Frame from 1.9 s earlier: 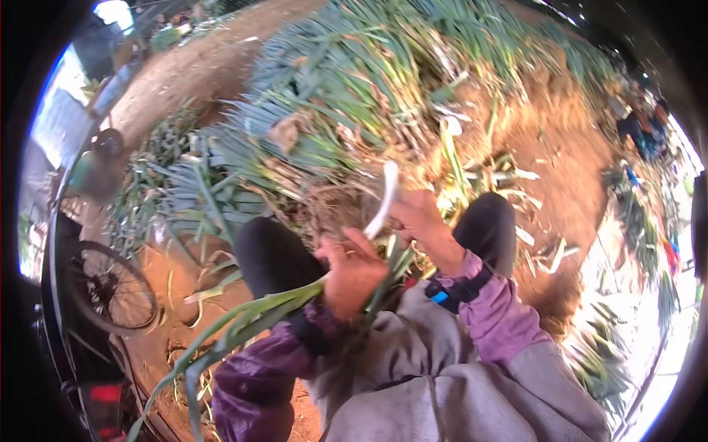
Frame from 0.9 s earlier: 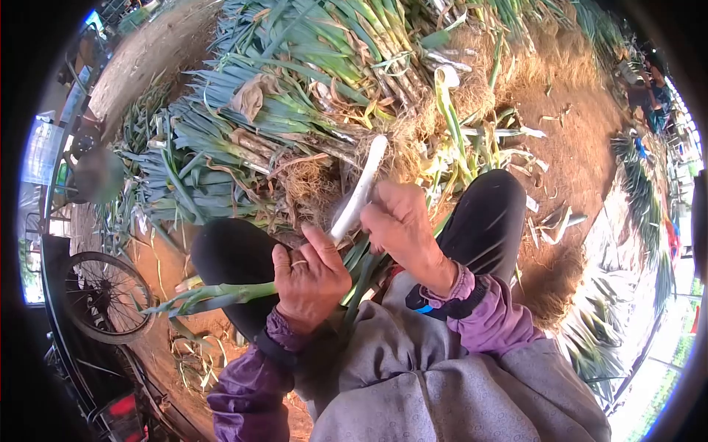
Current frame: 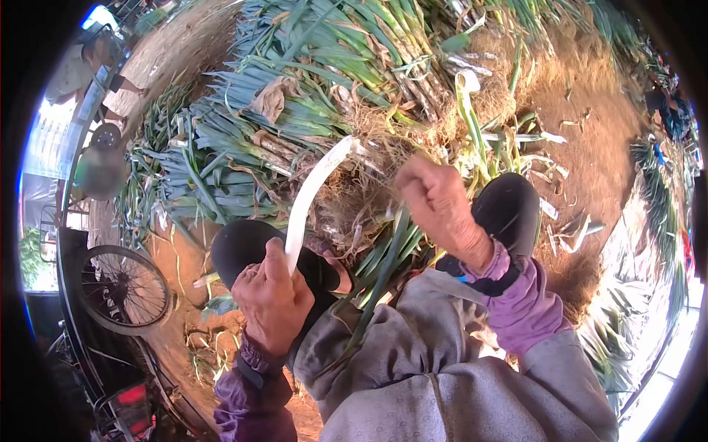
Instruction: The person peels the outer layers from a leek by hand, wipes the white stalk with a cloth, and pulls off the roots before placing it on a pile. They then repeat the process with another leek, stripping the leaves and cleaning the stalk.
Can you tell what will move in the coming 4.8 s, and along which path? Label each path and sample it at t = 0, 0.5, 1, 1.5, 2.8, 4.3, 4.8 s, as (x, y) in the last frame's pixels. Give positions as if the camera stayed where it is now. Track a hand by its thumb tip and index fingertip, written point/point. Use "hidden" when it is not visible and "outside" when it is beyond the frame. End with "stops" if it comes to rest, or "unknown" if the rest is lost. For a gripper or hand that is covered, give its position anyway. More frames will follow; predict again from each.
leek with curved white stalk: (291, 260) (301, 262) (270, 251) (305, 242) (186, 203) (175, 217) (286, 217)
grey wiping cloth: (272, 97) (272, 97) (272, 97) (272, 97) (272, 97) (245, 114) (242, 142)
left hand: (288, 272)/(278, 239) (295, 280)/(289, 247) (277, 261)/(271, 247) (295, 278)/(282, 224) (209, 257)/(237, 245) (188, 259)/(198, 245) (316, 266)/(315, 253)
right hand: (406, 185)/(402, 181) (369, 162)/(375, 179) (403, 119)/(405, 171) (429, 86)/(423, 105) (448, 167)/(447, 164) (256, 106)/(257, 107) (277, 85)/(255, 98)

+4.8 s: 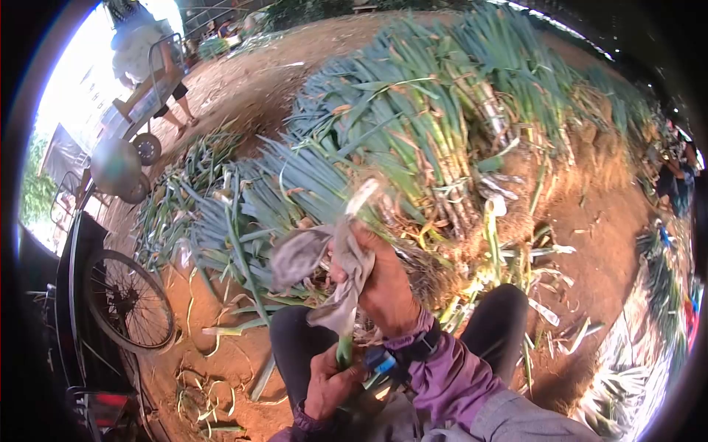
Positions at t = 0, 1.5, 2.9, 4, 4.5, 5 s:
leek with curved white stalk: (345, 326) (369, 386) (389, 396) (390, 416) (400, 414) (400, 378)
grey wiping cloth: (326, 265) (390, 395) (416, 403) (411, 407) (416, 402) (451, 358)
left hand: (364, 366)/(363, 357) (326, 410)/(322, 395) (373, 386)/(381, 377) (347, 380)/(343, 390) (340, 374)/(338, 365) (406, 383)/(404, 366)
right hand: (363, 227)/(340, 227) (395, 295)/(384, 296) (385, 404)/(381, 379) (387, 417)/(383, 399) (407, 394)/(393, 371) (453, 346)/(450, 340)

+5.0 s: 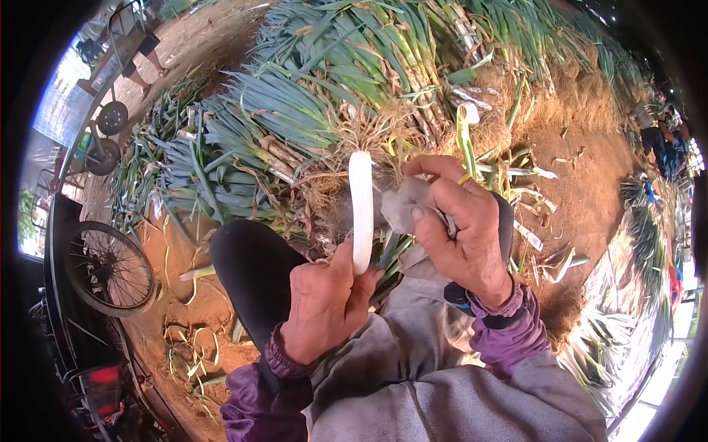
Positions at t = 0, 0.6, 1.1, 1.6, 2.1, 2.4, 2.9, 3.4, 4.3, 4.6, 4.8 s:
leek with curved white stalk: (360, 267) (369, 254) (364, 261) (361, 259) (380, 250) (386, 250) (391, 262) (362, 273) (332, 224) (375, 198) (377, 200)
grey wiping cloth: (412, 212) (408, 249) (411, 242) (404, 235) (411, 264) (419, 263) (424, 234) (397, 217) (362, 255) (350, 253) (358, 304)
left hand: (367, 275)/(363, 251) (359, 275)/(357, 230) (368, 274)/(361, 251) (365, 267)/(359, 253) (367, 268)/(358, 257) (375, 275)/(362, 265) (386, 281)/(375, 266) (379, 212)/(380, 210) (259, 31)/(300, 60) (374, 38)/(387, 65) outside
right hand: (416, 210)/(411, 200) (395, 227)/(400, 225) (416, 206)/(416, 203) (385, 224)/(388, 218) (397, 215)/(412, 222) (406, 217)/(411, 215) (425, 198)/(430, 200) (417, 146)/(406, 168) (395, 191)/(361, 208) (343, 203)/(328, 202) (345, 255)/(328, 254)

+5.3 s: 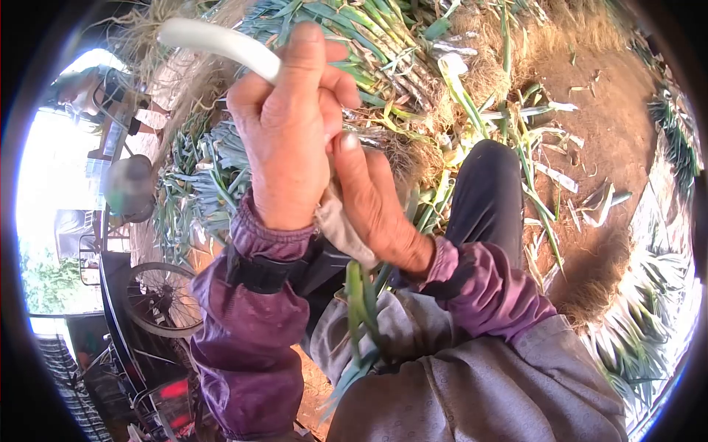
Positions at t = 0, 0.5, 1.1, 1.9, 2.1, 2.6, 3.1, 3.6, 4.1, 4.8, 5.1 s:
leek with curved white stalk: (337, 210) (347, 201) (350, 215) (348, 213) (345, 215) (346, 212) (311, 181) (273, 183) (413, 199) (652, 335) (567, 419)
grey wiping cloth: (341, 224) (368, 288) (380, 280) (431, 257) (432, 235) (428, 261) (416, 228) (372, 164) stops
left hand: (309, 26)/(346, 61) (316, 32)/(353, 51) (357, 88)/(368, 117) (333, 103)/(353, 115) (328, 101)/(346, 114) (322, 92)/(342, 106) (276, 73)/(302, 82) (285, 91)/(299, 102) (394, 221)/(397, 198) (669, 345)/(673, 348) (634, 341)/(647, 342)
right hand: (348, 133)/(318, 161) (355, 233)/(355, 268) (356, 215)/(346, 228) (390, 223)/(392, 240) (409, 173)/(385, 211) (390, 229)/(392, 244) (389, 185)/(389, 198) (371, 64)/(358, 16) (549, 99)/(555, 96) (588, 341)/(585, 340) (560, 370)/(552, 373)

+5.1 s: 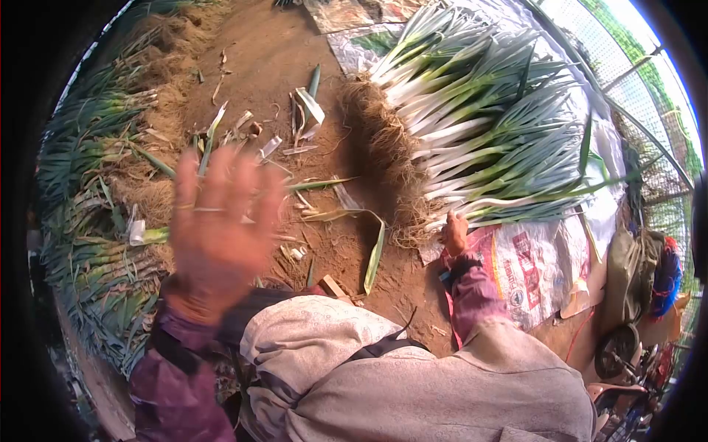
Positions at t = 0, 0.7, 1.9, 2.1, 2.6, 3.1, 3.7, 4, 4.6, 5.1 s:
thick leek with long green leaves: hidden hidden (120, 324) (113, 325) (106, 302) (118, 286) (83, 286) (88, 324) (117, 395) (124, 376)
single green leek leaf: hidden hidden hidden hidden hidden hidden (98, 329) (116, 351) (161, 289) hidden
left hand: (256, 199)/(265, 165) (180, 409)/(173, 409) (170, 400)/(171, 399) (152, 380)/(142, 380) (121, 334)/(109, 329) (120, 307)/(119, 296) (90, 315)/(92, 318) (97, 348)/(102, 352) (122, 407)/(127, 410) (136, 397)/(133, 397)
right hand: (445, 210)/(447, 219) (325, 173)/(326, 164) (116, 269)/(113, 269) (104, 250)/(101, 252) (108, 205)/(101, 209) (114, 176)/(110, 169) (87, 311)/(90, 301) (99, 335)/(110, 340) (102, 230)/(104, 215) (123, 367)/(110, 358)

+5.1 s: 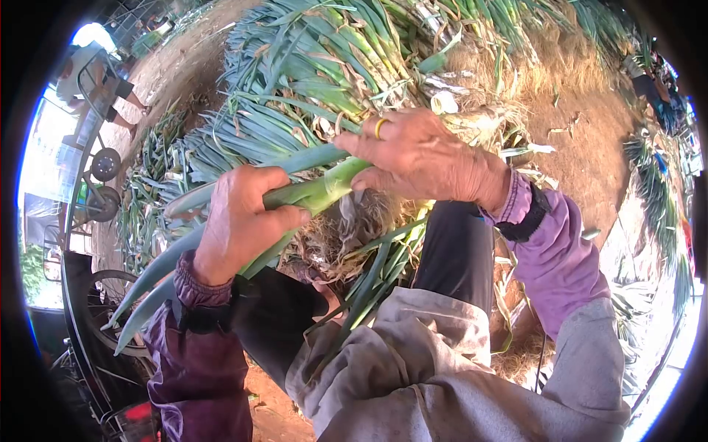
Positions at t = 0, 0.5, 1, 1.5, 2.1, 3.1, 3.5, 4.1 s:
thick leek with long green leaves: (332, 186) (342, 207) (342, 215) (329, 227) (361, 255) (289, 278) (310, 303) (351, 301)
outer leek layer with leaves: hidden hidden hidden (321, 209) (382, 122) (539, 138) (519, 168) (519, 168)
left hand: (297, 216)/(284, 202) (310, 230)/(296, 214) (314, 235)/(303, 221) (312, 252)/(304, 226) (343, 267)/(336, 260) (269, 304)/(257, 296) (283, 320)/(267, 312) (339, 338)/(335, 338)
right hand: (358, 186)/(357, 148) (375, 196)/(382, 181) (370, 205)/(378, 191) (367, 197)/(369, 193) (407, 110)/(408, 124) (534, 152)/(536, 162) (484, 143)/(471, 159) (461, 143)/(453, 156)

